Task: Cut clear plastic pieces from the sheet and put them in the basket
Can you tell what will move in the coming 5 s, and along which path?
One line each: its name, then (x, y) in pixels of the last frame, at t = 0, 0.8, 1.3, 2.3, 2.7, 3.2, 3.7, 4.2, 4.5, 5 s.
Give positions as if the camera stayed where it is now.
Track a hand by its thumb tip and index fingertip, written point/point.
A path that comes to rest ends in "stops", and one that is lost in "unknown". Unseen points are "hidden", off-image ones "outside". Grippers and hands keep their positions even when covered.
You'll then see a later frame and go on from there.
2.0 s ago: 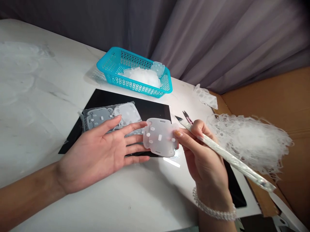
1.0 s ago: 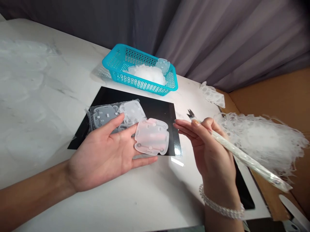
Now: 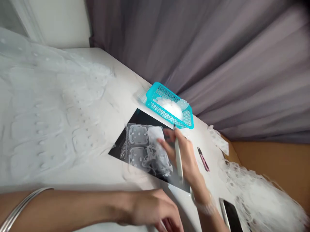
white craft knife: (178, 155) (225, 168) (187, 150) (175, 157) (164, 159) (250, 184) (235, 181) (202, 160) (196, 160) (214, 170)
clear molded plastic sheet: (145, 150) (157, 153) (152, 152) (150, 150) (152, 149) (157, 155) (172, 159) (172, 159) (161, 154) (179, 165)
clear plastic piece: hidden hidden hidden hidden hidden (209, 154) (184, 145) (171, 145) (162, 125) (172, 134)
left hand: (177, 221)/outside (162, 157)/(171, 147) (161, 160)/(161, 141) (158, 153)/(161, 143) (156, 152)/(162, 142) (156, 151)/(164, 141) (183, 127)/(185, 143) (178, 147)/(176, 150) (170, 120)/(169, 120) (177, 123)/(181, 127)
right hand: (160, 138)/(171, 141) (221, 151)/(208, 147) (173, 137)/(169, 135) (167, 142)/(162, 140) (163, 141)/(158, 134) (225, 157)/(223, 151) (213, 150)/(197, 138) (182, 139)/(191, 149) (185, 142)/(192, 153) (194, 146)/(200, 156)

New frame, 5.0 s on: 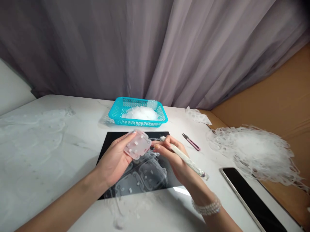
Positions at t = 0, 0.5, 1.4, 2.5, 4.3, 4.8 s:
white craft knife: (183, 157) (192, 170) (197, 157) (193, 155) (186, 148) (215, 155)
clear molded plastic sheet: (136, 174) (136, 174) (136, 174) (136, 174) (134, 166) (138, 163)
clear plastic piece: (138, 144) (155, 142) (145, 152) (147, 152) hidden hidden
left hand: (137, 132)/(144, 132) (126, 133)/(138, 133) (128, 132)/(147, 132) (129, 135)/(148, 135) unknown
right hand: (158, 145)/(170, 149) (161, 145)/(176, 156) (168, 138)/(177, 150) (167, 138)/(174, 149) (174, 143)/(181, 144) (198, 141)/(193, 142)

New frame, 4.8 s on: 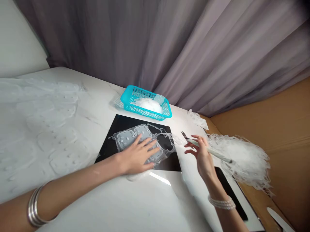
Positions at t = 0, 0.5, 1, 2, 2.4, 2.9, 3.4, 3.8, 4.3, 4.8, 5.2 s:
white craft knife: (209, 150) (171, 163) (164, 167) (164, 171) (244, 168) (187, 143) (187, 145) (186, 155) (182, 160) (185, 160) (183, 157)
clear molded plastic sheet: (143, 144) (140, 142) (138, 142) (139, 140) (137, 143) (134, 136) stops
clear plastic piece: hidden hidden hidden hidden (210, 145) (155, 141) (156, 142) (144, 145) (144, 149) (146, 149) (147, 148)
left hand: (158, 163)/(164, 150) (146, 171)/(147, 155) (146, 171)/(146, 156) (142, 173)/(146, 154) (147, 172)/(145, 157) (146, 141)/(154, 144) (143, 143)/(150, 143) (137, 137)/(151, 137) (142, 143)/(151, 143) (138, 138)/(150, 140) (134, 136)/(148, 141)
right hand: (198, 137)/(192, 138) (153, 152)/(149, 152) (150, 154)/(146, 156) (153, 151)/(146, 145) (218, 146)/(218, 142) (175, 134)/(169, 130) (175, 135)/(168, 132) (174, 139)/(159, 137) (157, 145)/(168, 151) stops

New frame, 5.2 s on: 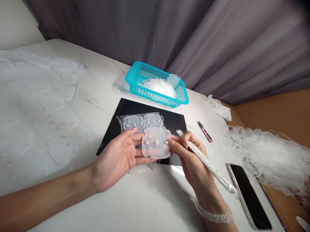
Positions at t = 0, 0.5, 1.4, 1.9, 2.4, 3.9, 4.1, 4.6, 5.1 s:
white craft knife: (206, 161) (194, 107) (225, 137) (169, 132) (166, 137) (219, 136) (210, 166) (185, 139) (196, 135)
clear molded plastic sheet: (139, 127) (141, 136) (151, 137) (147, 138) (149, 136) (152, 140) (155, 150) (155, 150) (157, 136)
clear plastic piece: (156, 143) (177, 92) hidden hidden hidden hidden hidden hidden hidden
clear plastic piece: hidden hidden hidden hidden hidden (175, 118) (145, 137) (146, 137) (131, 117)
left hand: (140, 127)/(158, 133) (141, 138)/(147, 142) (146, 143)/(148, 127) (145, 145)/(148, 130) (145, 144)/(147, 129) (150, 120)/(153, 124) (157, 119)/(159, 124) (157, 130)/(158, 125) (133, 104)/(128, 102)
right hand: (170, 142)/(186, 150) (177, 91)/(188, 101) (208, 118)/(198, 122) (152, 124)/(150, 124) (152, 128)/(148, 132) (190, 119)/(185, 114) (179, 129)/(160, 129) (159, 125)/(174, 131) (187, 120)/(199, 128)

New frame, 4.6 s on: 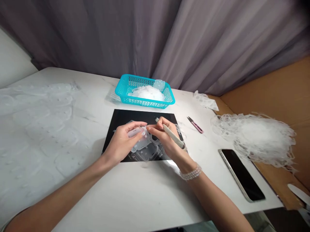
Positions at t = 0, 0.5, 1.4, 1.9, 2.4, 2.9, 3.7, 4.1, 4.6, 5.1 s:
white craft knife: (171, 134) (183, 129) (171, 155) (184, 136) (174, 135) (166, 96) (165, 130) (148, 131) (146, 136) (149, 140)
clear molded plastic sheet: (149, 148) (151, 137) (150, 146) (150, 146) (150, 146) (150, 138) (144, 139) (141, 136) stops
clear plastic piece: (139, 139) (124, 124) (138, 133) (139, 134) (140, 133) hidden hidden hidden hidden hidden
left hand: (148, 131)/(148, 126) (123, 113)/(119, 112) (125, 121)/(142, 123) (125, 121)/(143, 123) (126, 122)/(143, 123) (139, 143)/(146, 134) (134, 147)/(136, 132) (134, 149)/(135, 133) (134, 150)/(135, 133) (133, 151)/(135, 135)
right hand: (148, 127)/(162, 129) (174, 118)/(184, 123) (151, 133)/(164, 142) (162, 121)/(172, 130) (151, 125)/(164, 128) (156, 90)/(158, 97) (149, 120)/(147, 116) (136, 127)/(133, 131) (136, 131)/(134, 138) (135, 132)/(133, 134)

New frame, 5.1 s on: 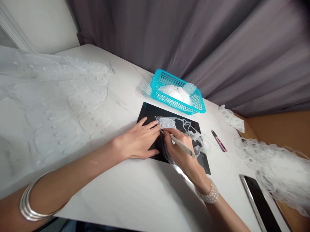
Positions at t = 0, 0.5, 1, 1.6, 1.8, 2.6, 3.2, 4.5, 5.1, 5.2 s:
white craft knife: (179, 143) (166, 146) (190, 141) (247, 181) (263, 195) (207, 142) (224, 152) (203, 147) (203, 142) (194, 141)
clear molded plastic sheet: (172, 135) (176, 134) (176, 141) (191, 146) (191, 146) (191, 146) (191, 146) (179, 146) (176, 140) (176, 141)
clear plastic piece: hidden hidden (172, 123) (182, 134) (175, 135) (167, 133) (164, 131) stops
left hand: (158, 149)/(161, 133) (157, 142)/(161, 132) (155, 140)/(162, 129) (178, 122)/(178, 132) (179, 132)/(180, 132) (170, 128)/(171, 127) (178, 128)/(175, 127) (172, 120)/(168, 121) (171, 119)/(166, 120) (169, 119)/(165, 120)
right hand: (167, 131)/(162, 132) (163, 131)/(159, 132) (184, 126)/(179, 121) (197, 143)/(195, 136) (231, 150)/(189, 137) (183, 137)/(196, 134) (202, 126)/(188, 130) (190, 128)/(187, 134) (194, 121)/(183, 118) (184, 123)/(174, 123)

